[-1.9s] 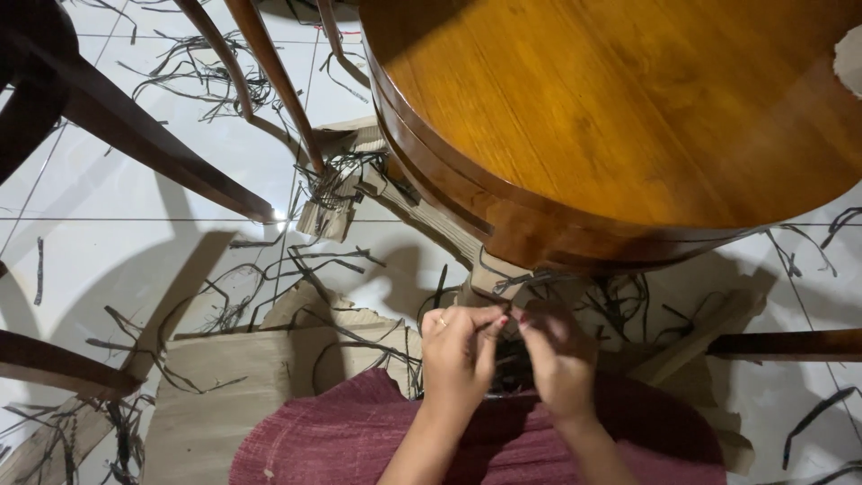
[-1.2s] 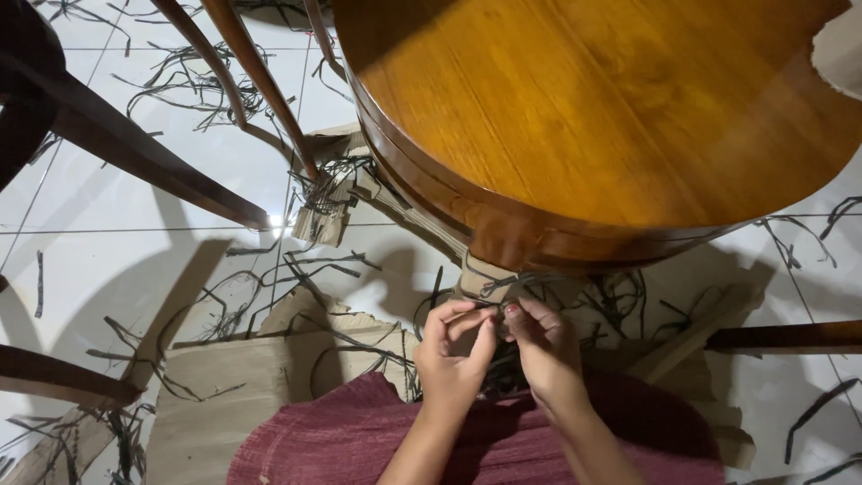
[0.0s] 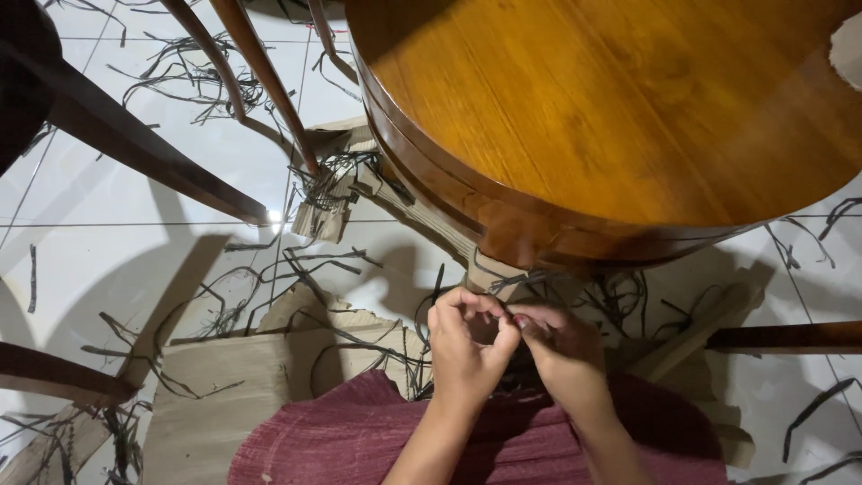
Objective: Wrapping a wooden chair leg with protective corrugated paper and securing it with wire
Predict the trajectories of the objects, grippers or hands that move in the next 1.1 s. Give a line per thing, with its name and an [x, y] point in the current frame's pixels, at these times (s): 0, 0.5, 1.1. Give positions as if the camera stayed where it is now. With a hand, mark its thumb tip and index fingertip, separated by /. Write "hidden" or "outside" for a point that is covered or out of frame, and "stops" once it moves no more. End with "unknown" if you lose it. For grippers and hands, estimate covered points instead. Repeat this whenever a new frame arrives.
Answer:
right hand: [520, 321]/[515, 312] [513, 324]/[514, 303] [521, 316]/[532, 308]

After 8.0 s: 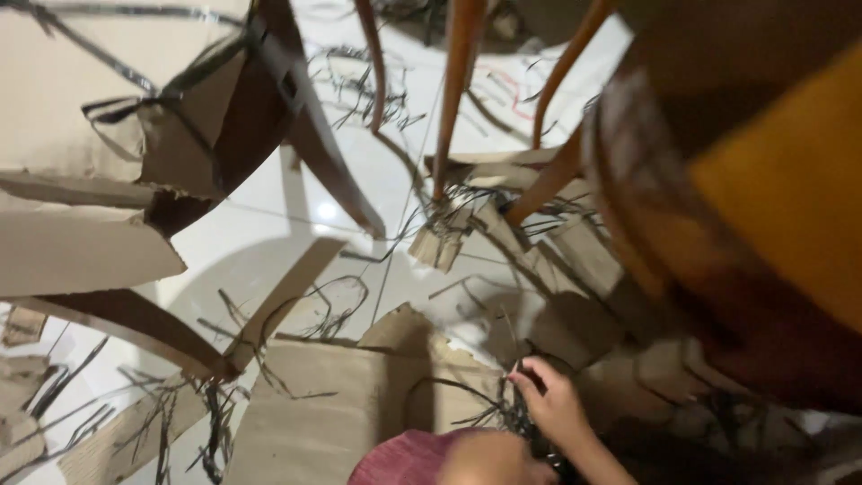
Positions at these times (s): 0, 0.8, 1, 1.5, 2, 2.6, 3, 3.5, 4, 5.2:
black tie strip: [516, 361] [534, 396] [587, 431] [593, 423] [620, 419] [604, 393] [609, 407] [605, 415] [617, 431] [629, 436]
left hand: [530, 454]/[501, 462] [543, 395]/[544, 393] [599, 437]/[601, 434] [597, 414]/[599, 415] [637, 415]/[599, 369] [594, 350]/[602, 329] [556, 384]/[552, 368] [604, 417]/[598, 416] [622, 429]/[618, 420] [617, 430]/[611, 417]
right hand: [514, 375]/[515, 376] [565, 445]/[556, 419] [580, 462]/[575, 412] [670, 467]/[666, 469] [664, 409]/[658, 399] [627, 381]/[609, 367] [668, 405]/[639, 391] [627, 442]/[611, 423] [626, 460]/[623, 463] [635, 455]/[639, 456]

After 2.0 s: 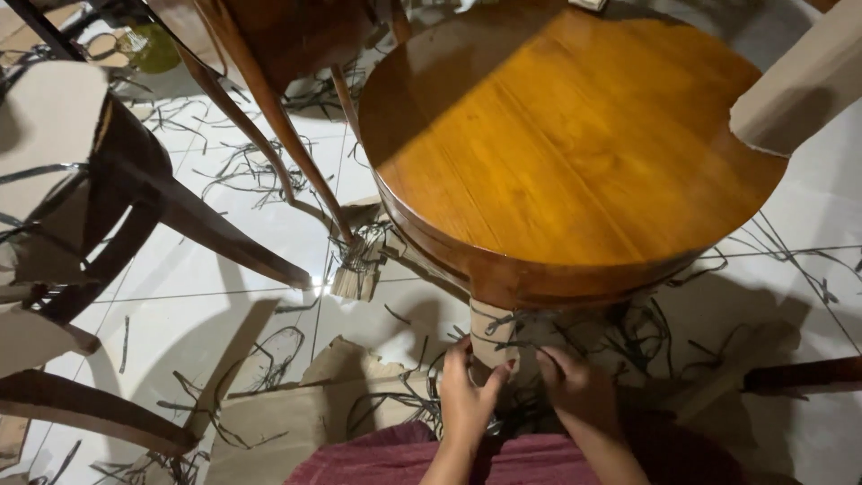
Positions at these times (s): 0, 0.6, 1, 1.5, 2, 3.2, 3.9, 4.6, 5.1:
left hand: [505, 365]/[473, 338] [459, 322]/[472, 306] [451, 363]/[452, 352] [487, 377]/[487, 379] [503, 383]/[503, 377] [499, 384]/[498, 377] [501, 393]/[505, 399] [487, 379]/[492, 407] [475, 368]/[483, 379]
right hand: [542, 357]/[543, 351] [524, 345]/[506, 338] [541, 352]/[531, 350] [527, 397]/[517, 386] [510, 408]/[511, 412] [503, 398]/[501, 396] [501, 378]/[503, 376] [513, 391]/[518, 409] [523, 359]/[541, 384]

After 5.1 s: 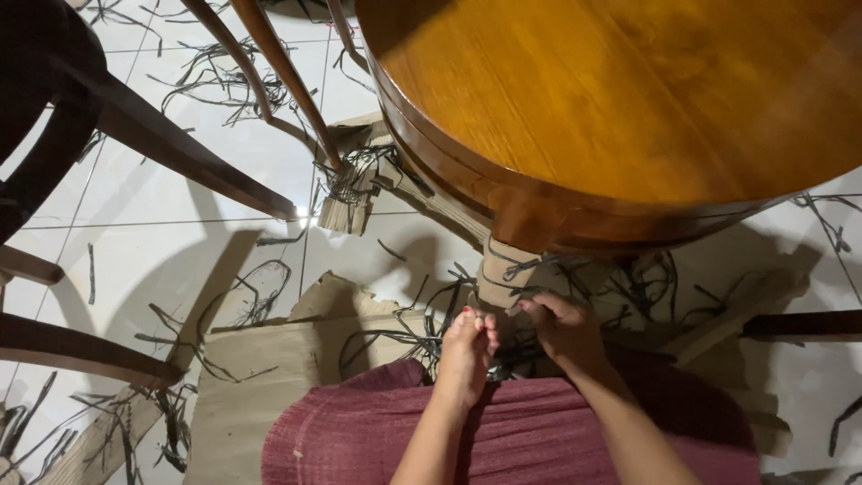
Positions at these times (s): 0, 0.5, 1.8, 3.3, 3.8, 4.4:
left hand: [474, 310]/[482, 321] [503, 326]/[502, 314] [509, 323]/[509, 318] [506, 322]/[513, 323] [502, 321]/[507, 319] [506, 311]/[507, 312]
right hand: [527, 302]/[544, 329] [533, 311]/[536, 334] [511, 331]/[514, 313] [507, 321]/[520, 304] [506, 319]/[506, 316] [506, 325]/[510, 313]

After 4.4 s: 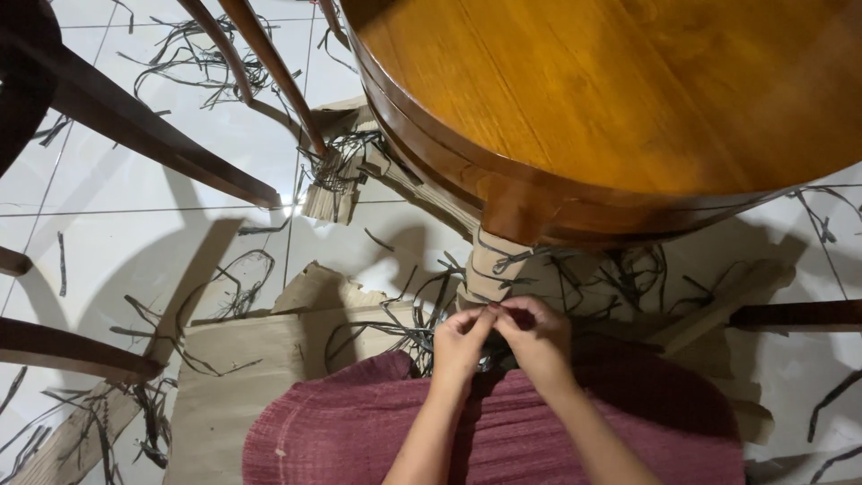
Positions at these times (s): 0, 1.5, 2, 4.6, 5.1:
black tie strip: [492, 304] [491, 313] [494, 308] [495, 282] [495, 282]
left hand: [498, 304]/[498, 305] [486, 312]/[480, 305] [487, 312]/[483, 305] unknown
right hand: [497, 317]/[501, 306] [506, 308]/[504, 309] [513, 313]/[509, 304] [513, 347]/[502, 336] [447, 337]/[474, 354]

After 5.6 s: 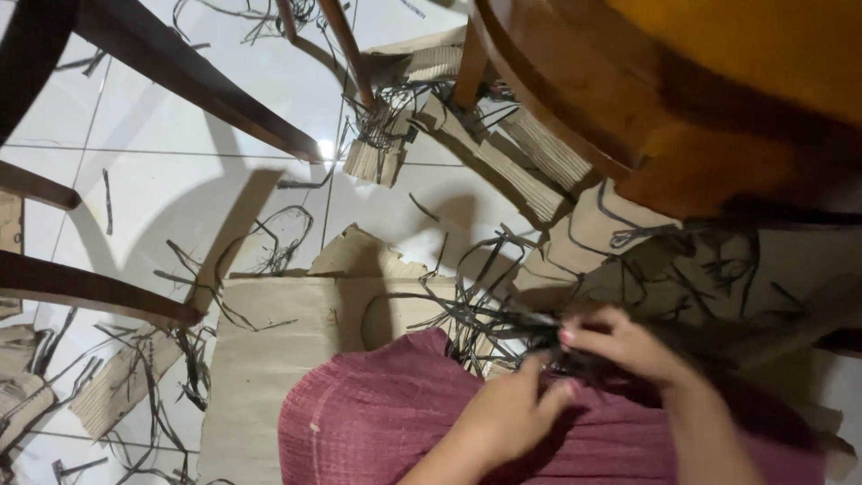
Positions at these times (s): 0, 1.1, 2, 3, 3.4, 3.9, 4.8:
black tie strip: [555, 339] [533, 293] [543, 279] [556, 306] [555, 311] [560, 302] [556, 300]
left hand: [572, 385]/[550, 364] [538, 291]/[533, 268] [517, 267]/[527, 271] [554, 299]/[544, 293] [555, 305]/[547, 294] [558, 305]/[554, 298] [560, 323]/[564, 316]
right hand: [567, 338]/[565, 340] [665, 260]/[670, 262] [578, 244]/[583, 238] [563, 318]/[559, 314] [560, 335]/[559, 332] [571, 328]/[561, 315] [559, 303]/[562, 314]

